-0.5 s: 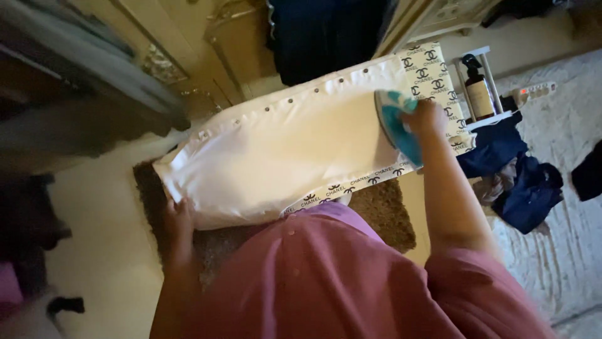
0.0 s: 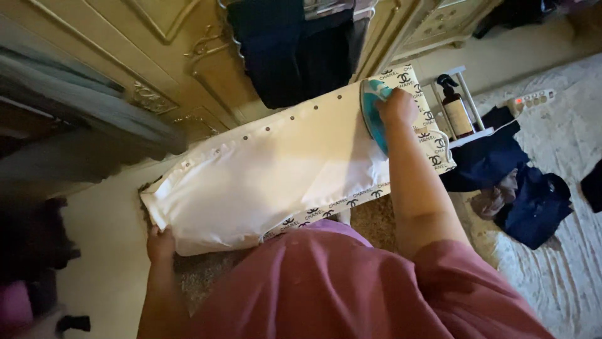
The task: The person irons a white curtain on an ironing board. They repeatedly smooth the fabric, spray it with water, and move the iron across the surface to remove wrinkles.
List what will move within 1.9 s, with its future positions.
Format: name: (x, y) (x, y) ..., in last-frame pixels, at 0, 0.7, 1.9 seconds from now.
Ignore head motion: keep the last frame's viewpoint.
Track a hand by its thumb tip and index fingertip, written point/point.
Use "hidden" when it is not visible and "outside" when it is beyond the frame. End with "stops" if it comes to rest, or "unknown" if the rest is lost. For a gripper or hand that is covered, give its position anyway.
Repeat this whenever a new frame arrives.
teal and white steam iron: (377, 114) (447, 167) (430, 120)
white fabric with dark buttons: (268, 174) (269, 170) (286, 163)
left hand: (170, 222)/(163, 223) (144, 218)/(144, 225) (177, 238)/(186, 227)
right hand: (377, 103)/(391, 100) (445, 154)/(462, 156) (428, 138)/(442, 126)

